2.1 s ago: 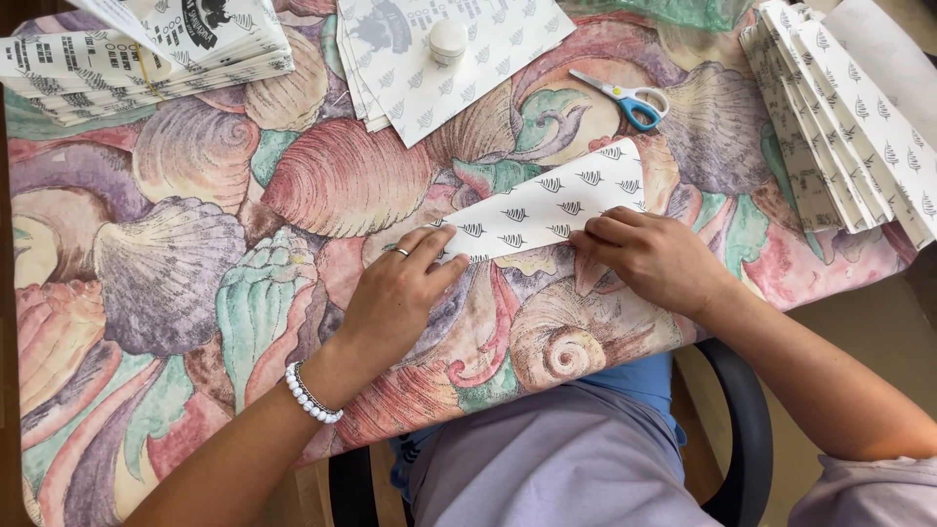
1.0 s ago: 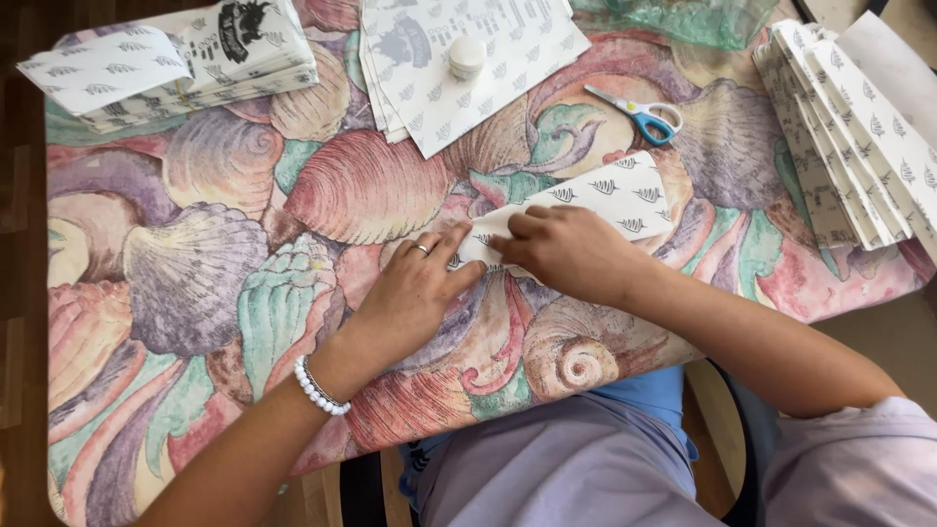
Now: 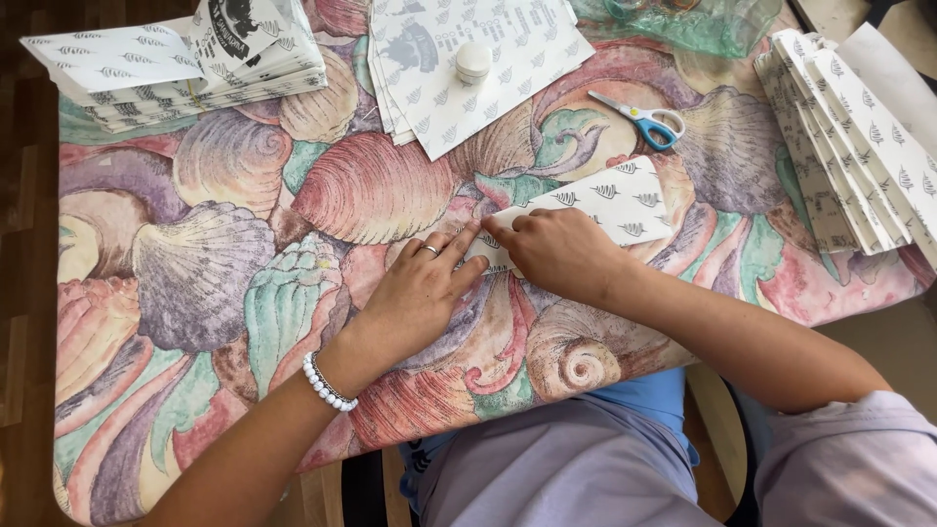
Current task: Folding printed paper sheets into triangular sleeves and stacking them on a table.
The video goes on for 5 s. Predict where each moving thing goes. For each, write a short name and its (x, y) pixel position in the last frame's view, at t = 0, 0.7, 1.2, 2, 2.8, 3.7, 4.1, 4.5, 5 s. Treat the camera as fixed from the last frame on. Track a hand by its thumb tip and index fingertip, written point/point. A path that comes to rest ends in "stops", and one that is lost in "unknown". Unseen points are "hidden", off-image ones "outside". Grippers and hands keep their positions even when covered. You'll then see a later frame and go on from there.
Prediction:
folded leaf-print paper sleeve: (577, 211) (566, 219) (563, 219) (565, 215) (562, 222) (582, 231) (660, 234) (759, 244) (909, 141)
left hand: (470, 280)/(479, 264) (465, 284)/(500, 271) (479, 274)/(499, 276) (475, 275)/(499, 266) (478, 258)/(479, 237) (475, 261)/(469, 264) (540, 257)/(538, 245) (584, 239)/(582, 241) (486, 148)/(467, 89)
right hand: (518, 244)/(494, 229) (644, 187)/(632, 183) (626, 246)/(612, 248) (534, 231)/(528, 211) (604, 249)/(597, 254) (540, 252)/(561, 252) (689, 264)/(769, 160) (708, 240)/(710, 247) (922, 84)/(915, 99)

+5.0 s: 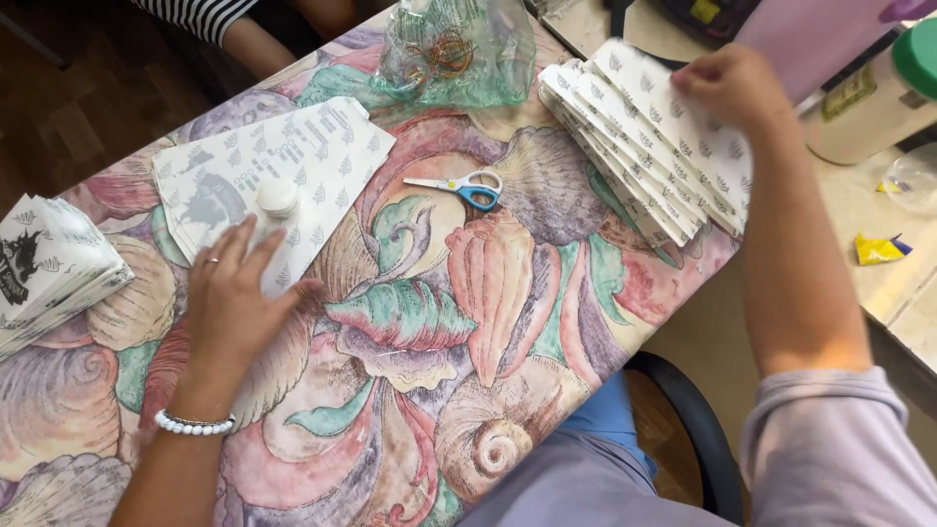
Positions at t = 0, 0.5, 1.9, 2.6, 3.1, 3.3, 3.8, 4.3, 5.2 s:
folded leaf-print paper sleeve: (681, 129) (677, 134) (573, 261) (582, 269) (589, 266) (588, 271) (565, 303) hidden hidden
folded leaf-print paper sleeve: hidden hidden (671, 163) (677, 159) (678, 163) (681, 167) (578, 272) (579, 285) (585, 283)
left hand: (322, 281)/(282, 227) (314, 279)/(289, 239) (550, 289)/(561, 253) (560, 295)/(565, 261) (548, 273)/(546, 253) (546, 282)/(537, 261) (445, 214)/(466, 195) (497, 298)/(505, 283) (507, 321)/(540, 303)
right hand: (669, 80)/(672, 90) (650, 112)/(674, 113) (663, 122)/(675, 91) (662, 145)/(674, 102) (637, 161)/(659, 126) (656, 138)/(671, 140) (552, 267)/(547, 236) (563, 324)/(543, 272) (637, 339)/(623, 331)

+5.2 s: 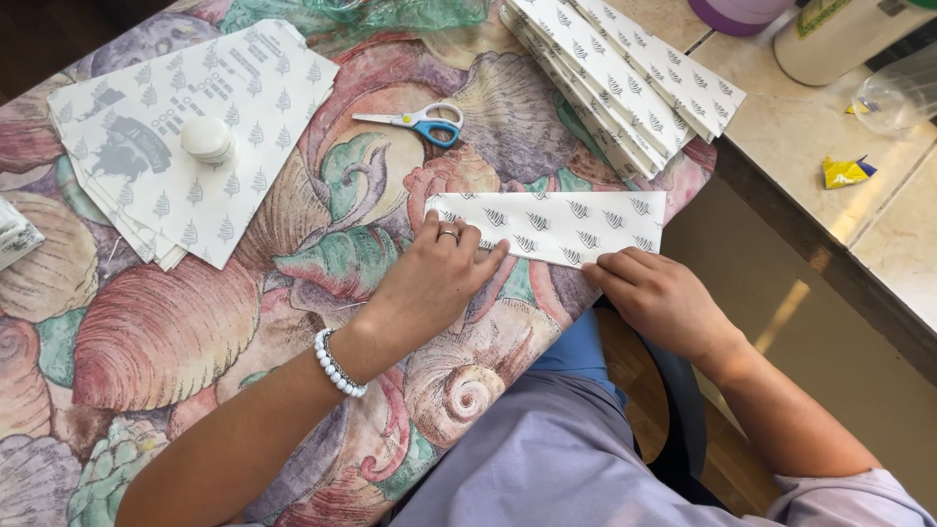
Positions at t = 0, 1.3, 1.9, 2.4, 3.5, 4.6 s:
folded leaf-print paper sleeve: (666, 66) (661, 63) (664, 68) (666, 73) (705, 83) (538, 230)
left hand: (469, 269)/(503, 248) (472, 216)/(491, 204) (465, 211)/(481, 204) (466, 228)/(492, 208) (457, 212)/(492, 190) (467, 262)/(469, 235)
right hand: (604, 280)/(589, 273) (638, 63)/(668, 33) (643, 67)/(668, 47) (649, 66)/(682, 48) (696, 74)/(717, 29) (536, 274)/(505, 207)

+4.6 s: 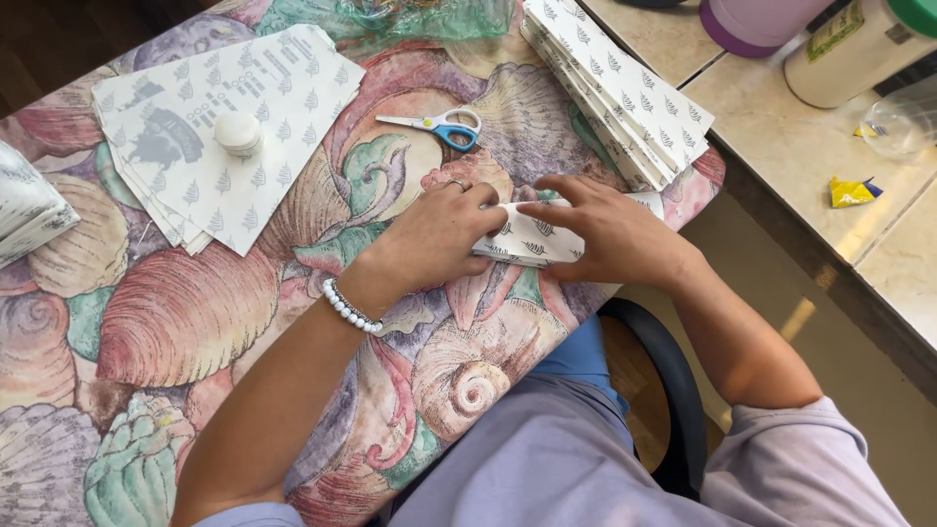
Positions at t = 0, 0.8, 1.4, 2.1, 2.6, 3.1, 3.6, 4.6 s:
folded leaf-print paper sleeve: (553, 234) (550, 226) (546, 228) (549, 229) (556, 231) (556, 243) (649, 93) hidden
left hand: (483, 262)/(486, 236) (483, 264)/(505, 253) (485, 263)/(501, 258) (490, 268)/(512, 262) (481, 248)/(495, 247) (480, 264)/(490, 244) (524, 88)/(460, 30) (602, 80)/(590, 89)
right hand: (550, 276)/(523, 210) (536, 263)/(538, 260) (622, 268)/(622, 263) (608, 281)/(593, 276) (601, 280)/(605, 283) (548, 229)/(543, 201) (674, 45)/(650, 25) (612, 81)/(625, 90)

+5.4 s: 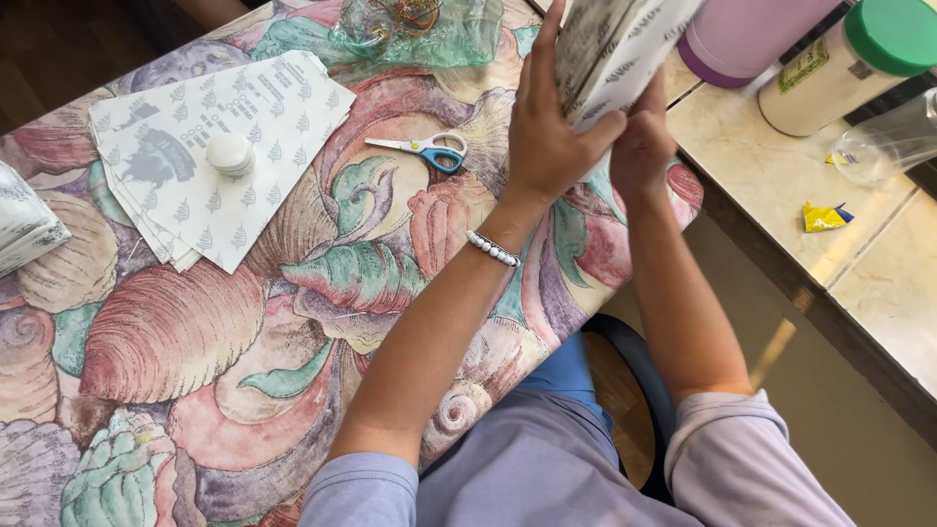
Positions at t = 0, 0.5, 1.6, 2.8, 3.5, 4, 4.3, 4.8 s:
stack of folded paper sleeves: (615, 51) (618, 51) (621, 53) (540, 227) (537, 231) (543, 237) (538, 237) (532, 239)
left hand: (610, 115)/(554, 2) (602, 125)/(559, 46) (602, 123)/(569, 70) (489, 277)/(488, 235) (492, 303)/(520, 263) (499, 285)/(514, 219) (480, 285)/(480, 209) (488, 281)/(474, 217)
right hand: (617, 126)/(623, 45) (596, 129)/(629, 55) (609, 114)/(600, 66) (546, 258)/(532, 228) (575, 276)/(581, 269) (572, 283)/(571, 267) (564, 283)/(567, 250) (558, 289)/(506, 186)

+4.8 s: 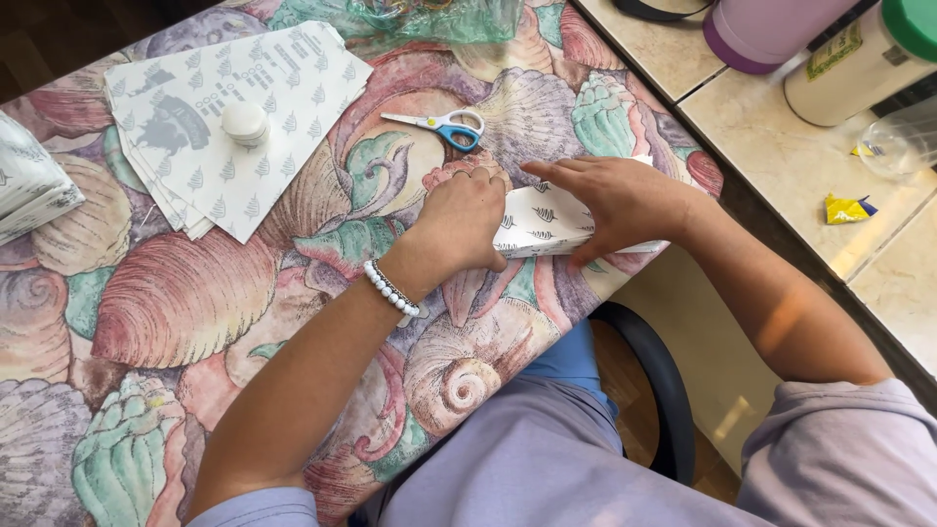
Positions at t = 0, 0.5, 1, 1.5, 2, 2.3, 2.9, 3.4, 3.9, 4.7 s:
stack of folded paper sleeves: (550, 217) (559, 213) (560, 216) (554, 215) (553, 217) (550, 215) (555, 224) (568, 224) (627, 58) (679, 73)
left hand: (501, 262)/(489, 197) (499, 265)/(493, 204) (494, 268)/(512, 174) (509, 288)/(537, 246) (506, 282)/(546, 245) (509, 285)/(546, 248) (511, 238)/(531, 227) (512, 261)/(522, 187) (649, 186)/(567, 89) (636, 153)/(599, 107)
right hand: (574, 271)/(525, 164) (615, 257)/(606, 252) (620, 251)/(583, 252) (621, 255)/(603, 252) (646, 248)/(615, 248) (655, 245)/(634, 244) (549, 212)/(540, 169) (540, 215)/(546, 191) (648, 63)/(674, 49) (626, 146)/(629, 123)

